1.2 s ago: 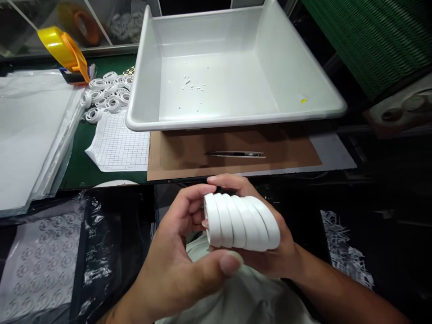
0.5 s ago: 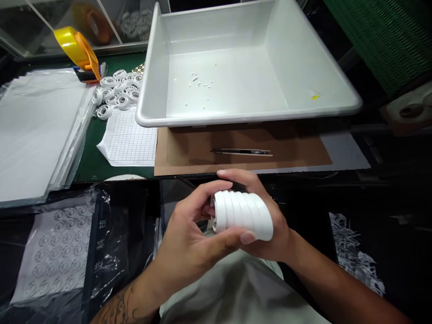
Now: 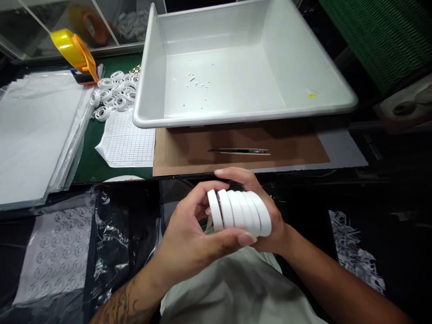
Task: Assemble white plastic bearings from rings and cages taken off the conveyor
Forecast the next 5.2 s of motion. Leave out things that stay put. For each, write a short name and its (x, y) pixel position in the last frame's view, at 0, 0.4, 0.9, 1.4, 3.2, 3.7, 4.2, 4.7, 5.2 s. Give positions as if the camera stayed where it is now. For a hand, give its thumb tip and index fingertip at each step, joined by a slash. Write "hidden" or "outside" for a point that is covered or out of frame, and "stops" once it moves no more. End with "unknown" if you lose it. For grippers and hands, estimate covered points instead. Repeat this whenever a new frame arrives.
stack of white plastic bearing rings: (240, 212) (241, 211) (241, 211) (247, 210) (247, 218) (232, 230) (215, 224) (204, 212) (178, 216)
left hand: (252, 237)/(228, 190) (245, 219)/(229, 189) (237, 196)/(224, 191) (205, 207)/(207, 221) (253, 263)/(246, 231) (173, 232)/(178, 225) (216, 234)/(197, 190) (232, 229)/(183, 177) (215, 226)/(184, 195)
right hand: (217, 225)/(217, 180) (219, 239)/(219, 175) (215, 223)/(221, 179) (217, 228)/(224, 187) (217, 238)/(223, 186) (205, 280)/(198, 195) (197, 254)/(197, 195) (182, 242)/(183, 180) (219, 224)/(208, 208)

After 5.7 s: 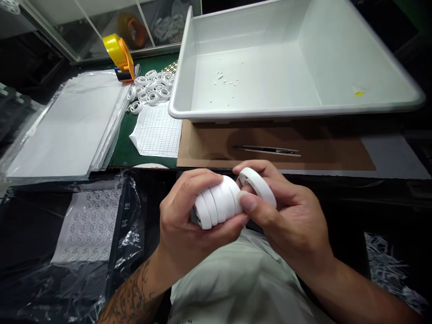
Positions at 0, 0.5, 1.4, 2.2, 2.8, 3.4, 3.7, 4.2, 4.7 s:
stack of white plastic bearing rings: (217, 202) (197, 177) (198, 170) (255, 208) (252, 206) (241, 200) (240, 201) (235, 199) (252, 201)
left hand: (250, 216)/(228, 186) (221, 181)/(198, 156) (231, 185)/(211, 143) (288, 244)/(262, 183) (279, 238)/(261, 186) (274, 222)/(248, 181) (271, 225)/(247, 181) (262, 213)/(242, 178) (247, 225)/(245, 167)
right hand: (234, 194)/(243, 212) (250, 181)/(239, 183) (255, 202)/(236, 181) (244, 222)/(235, 215) (256, 234)/(238, 217) (254, 192)/(260, 212) (264, 185)/(263, 208) (257, 191)/(261, 186) (229, 227)/(222, 208)

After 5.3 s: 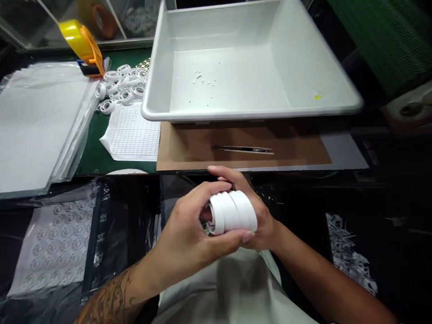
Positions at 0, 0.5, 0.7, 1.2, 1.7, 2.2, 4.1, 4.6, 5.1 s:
stack of white plastic bearing rings: (232, 212) (234, 211) (238, 211) (242, 210) (251, 214) (242, 205) (214, 225) (212, 215) (207, 234)
left hand: (256, 233)/(235, 189) (254, 236)/(235, 180) (262, 246)/(235, 189) (257, 244)/(239, 184) (259, 241)/(253, 184) (273, 239)/(237, 189) (265, 268)/(223, 199) (245, 243)/(219, 192) (205, 288)/(219, 186)
right hand: (222, 242)/(206, 194) (215, 240)/(213, 169) (218, 235)/(214, 170) (218, 219)/(221, 175) (220, 222)/(230, 173) (225, 218)/(220, 181) (222, 205)/(211, 218) (225, 200)/(201, 206) (265, 232)/(247, 215)

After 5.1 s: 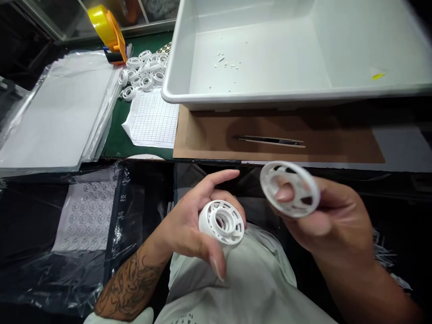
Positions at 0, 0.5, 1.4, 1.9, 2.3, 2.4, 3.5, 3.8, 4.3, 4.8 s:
stack of white plastic bearing rings: (221, 222) (222, 228) (213, 219) (213, 220) (194, 212) (180, 200) (149, 208) (168, 215) (169, 217) (175, 225)
white plastic bearing ring: hidden hidden (282, 177) (271, 187) (271, 171) (306, 136) (201, 135) stops
metal tweezers: (271, 140) (271, 140) (271, 140) (271, 140) (271, 140) (271, 140) (258, 144) (215, 207) (213, 202) (203, 215)
left hand: (219, 277)/(236, 175) (235, 239)/(241, 171) (204, 234)/(235, 169) (198, 248)/(238, 168) (180, 224)/(219, 172) (179, 190)/(200, 176) (151, 272)/(167, 168) (198, 268)/(186, 172) (202, 268)/(190, 169) (205, 263)/(196, 167)
right hand: (296, 226)/(270, 207) (306, 224)/(282, 203) (311, 186)/(278, 192) (266, 210)/(261, 201) (250, 210)/(257, 199) (296, 153)/(307, 160) (258, 147)/(246, 145) (214, 206)/(194, 188) (212, 211)/(194, 179) (208, 214)/(182, 197)

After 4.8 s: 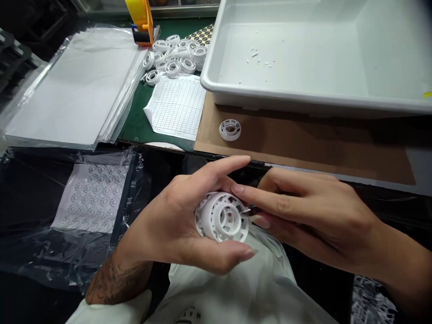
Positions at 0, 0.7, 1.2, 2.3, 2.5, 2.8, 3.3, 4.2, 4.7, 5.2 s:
stack of white plastic bearing rings: (222, 218) (221, 218) (224, 215) (220, 204) (219, 203) (225, 203) (217, 203) (227, 199) (263, 182) (221, 119)
metal tweezers: (250, 212) (248, 214) hidden hidden hidden (271, 239) hidden hidden hidden (345, 153)
left hand: (255, 263)/(253, 159) (247, 260)/(251, 160) (260, 283)/(251, 153) (226, 246)/(245, 139) (227, 243)/(243, 138) (242, 231)/(241, 132) (234, 211)/(233, 123) (266, 234)/(251, 173) (272, 186)/(253, 187) (244, 133)/(229, 137)
right hand: (254, 212)/(227, 190) (252, 210)/(226, 198) (282, 223)/(231, 200) (297, 203)/(280, 193) (295, 204)/(282, 197) (244, 217)/(237, 226) (273, 207)/(265, 204) (231, 215)/(243, 229) unknown

